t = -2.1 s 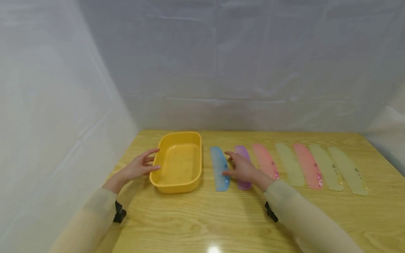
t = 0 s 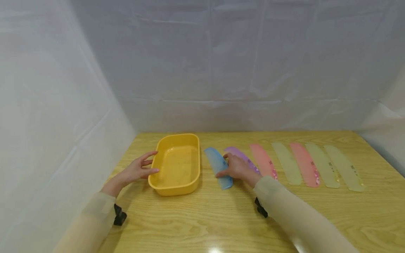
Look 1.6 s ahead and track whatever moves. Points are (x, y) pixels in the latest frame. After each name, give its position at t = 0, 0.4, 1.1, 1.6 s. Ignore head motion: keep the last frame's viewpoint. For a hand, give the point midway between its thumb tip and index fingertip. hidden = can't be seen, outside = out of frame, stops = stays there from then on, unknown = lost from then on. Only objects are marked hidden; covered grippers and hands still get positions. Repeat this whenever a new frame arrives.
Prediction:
blue comb: (219, 167) (219, 166) (220, 166) (219, 159)
right hand: (215, 165) (216, 161) (218, 158) (218, 151)

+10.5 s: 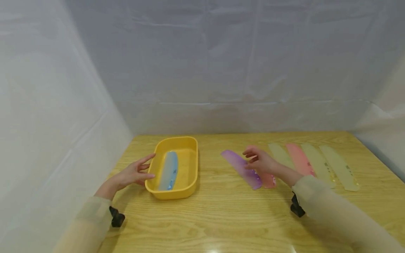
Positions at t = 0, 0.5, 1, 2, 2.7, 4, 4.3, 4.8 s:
purple comb: (243, 168) (242, 169) (240, 170) (236, 171) (232, 173) (233, 172) (233, 171) (231, 166)
right hand: (237, 159) (236, 163) (233, 165) (232, 168) (230, 171) (231, 167) (231, 165) (229, 159)

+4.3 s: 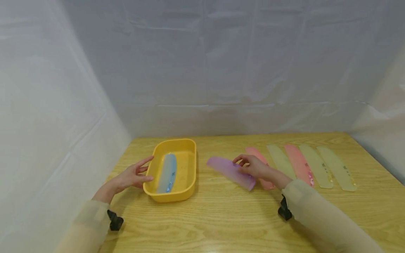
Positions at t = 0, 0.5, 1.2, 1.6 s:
purple comb: (232, 171) (230, 166) (222, 156) (212, 152)
right hand: (230, 166) (228, 160) (221, 154) (212, 149)

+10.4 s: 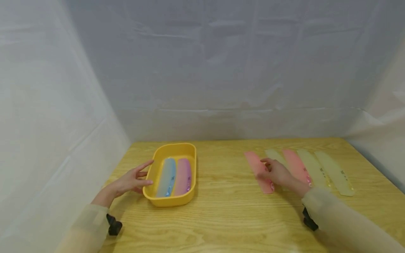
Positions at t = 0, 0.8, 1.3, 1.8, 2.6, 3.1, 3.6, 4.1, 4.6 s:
pink comb: (260, 172) (258, 174) (257, 173) (256, 173) (256, 174) (254, 175) (250, 168) (249, 164) (240, 161)
right hand: (252, 166) (248, 170) (249, 171) (248, 169) (250, 165) (250, 167) (249, 163) (248, 159) (240, 156)

